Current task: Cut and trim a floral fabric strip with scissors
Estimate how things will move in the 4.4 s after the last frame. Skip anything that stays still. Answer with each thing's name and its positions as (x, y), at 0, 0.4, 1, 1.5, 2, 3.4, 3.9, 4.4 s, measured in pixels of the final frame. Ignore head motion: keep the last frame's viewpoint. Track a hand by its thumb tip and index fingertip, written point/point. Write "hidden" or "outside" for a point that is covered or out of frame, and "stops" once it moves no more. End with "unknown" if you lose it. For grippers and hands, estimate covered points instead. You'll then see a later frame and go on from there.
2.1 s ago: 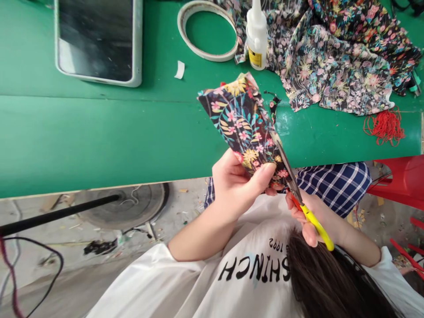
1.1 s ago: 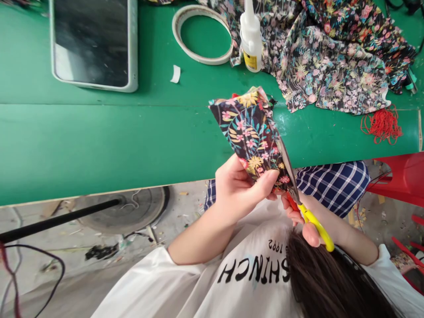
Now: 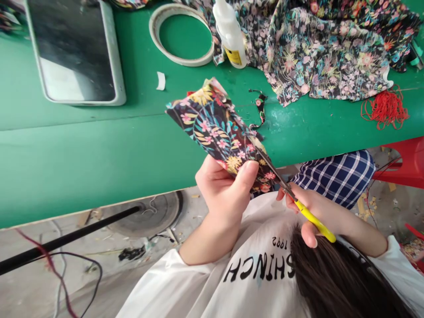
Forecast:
scissors with yellow and red handles: (289, 192) (288, 183) (286, 179) (287, 181) stops
floral fabric strip with red tassel: (222, 134) (220, 123) (226, 122) (228, 124) (230, 126) (235, 127) (236, 128) (240, 129)
left hand: (250, 164)/(243, 173) (252, 150)/(245, 158) (248, 147)/(243, 152) (250, 150)/(246, 154) (252, 151)/(247, 155) (263, 152)/(251, 159) (265, 154)/(251, 162) (256, 150)/(252, 161)
right hand: (281, 251)/(284, 204) (277, 203)/(285, 201) (277, 214)/(282, 194) (278, 199)/(279, 198) (281, 220)/(280, 194) (278, 237)/(268, 201) (276, 235)/(269, 198) (274, 215)/(275, 198)

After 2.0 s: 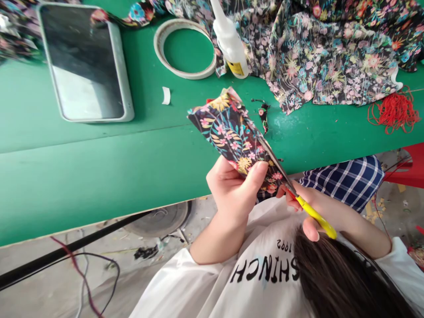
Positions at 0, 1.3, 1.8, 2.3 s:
floral fabric strip with red tassel: (235, 140) (239, 142) (240, 143) (244, 145)
left hand: (257, 165)/(251, 167) (267, 168)/(255, 172) (269, 169)/(256, 174) (261, 168)/(257, 174)
right hand: (287, 232)/(285, 203) (284, 249)/(274, 210) (282, 248)/(274, 207) (279, 225)/(280, 207)

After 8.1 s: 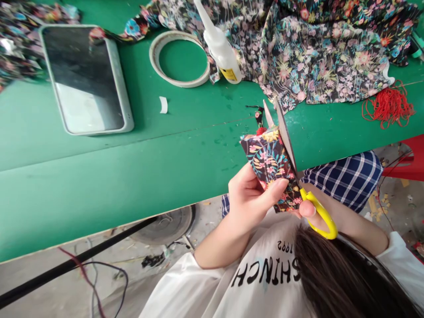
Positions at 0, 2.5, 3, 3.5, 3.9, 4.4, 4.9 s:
scissors with yellow and red handles: (298, 182) (317, 181) (318, 190) (324, 176) (330, 162) (322, 135) (328, 147)
floral fabric strip with red tassel: (272, 169) (238, 156) (225, 145) (214, 135) (249, 175) (264, 184) (267, 185)
left hand: (287, 180)/(275, 183) (240, 163)/(249, 163) unknown
right hand: (281, 210)/(267, 200) (311, 197)/(318, 199) (321, 203)/(325, 208) unknown

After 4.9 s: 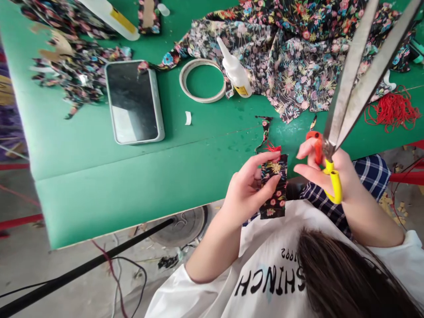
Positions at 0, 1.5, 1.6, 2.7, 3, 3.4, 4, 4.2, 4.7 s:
scissors with yellow and red handles: (329, 150) (336, 168) (337, 168) (344, 167) (347, 168) (347, 167) (344, 165) stops
floral fabric strip with red tassel: (274, 185) (272, 192) (272, 192) (271, 193) (271, 191) (271, 191) (273, 194) stops
left hand: (279, 178)/(277, 154) (284, 190)/(259, 143) (284, 190)/(261, 143) (286, 195)/(265, 142) (283, 192)/(264, 142) (281, 185)/(272, 164) (283, 188)/(278, 170) (282, 189)/(279, 171) (285, 191)/(282, 168)
right hand: (293, 169)/(304, 158) (331, 177)/(351, 167) (335, 176)/(353, 167) (344, 172)/(361, 162) (338, 181)/(365, 164) (339, 200)/(361, 164) (335, 180)/(362, 159) (338, 176)/(361, 157) (345, 170)/(362, 157)

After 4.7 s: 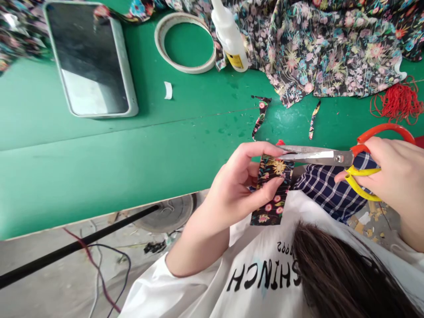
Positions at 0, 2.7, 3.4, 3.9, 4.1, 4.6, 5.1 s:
scissors with yellow and red handles: (343, 158) hidden (347, 162) (346, 161) (346, 161) (347, 156) (379, 138)
left hand: (283, 183)/(282, 157) (280, 193)/(286, 172) (283, 189)/(273, 130) (285, 188)/(280, 128) (286, 188)/(283, 126) (286, 185)/(279, 123) (285, 184)/(281, 116)

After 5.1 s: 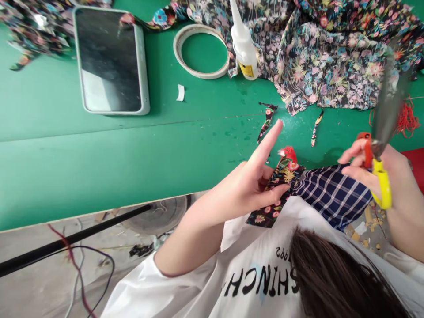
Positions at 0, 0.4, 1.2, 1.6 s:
scissors with yellow and red handles: (378, 148) (321, 125) (329, 111) (348, 135)
floral fabric strip with red tassel: (276, 193) (278, 193) (282, 171) (274, 165)
left hand: (287, 188)/(288, 124) (290, 193)/(291, 122) (289, 169)/(298, 156) (282, 155)/(282, 142)
right hand: (336, 169)/(350, 160) (286, 156)/(301, 145) (294, 139)/(312, 128) (320, 149)/(337, 143)

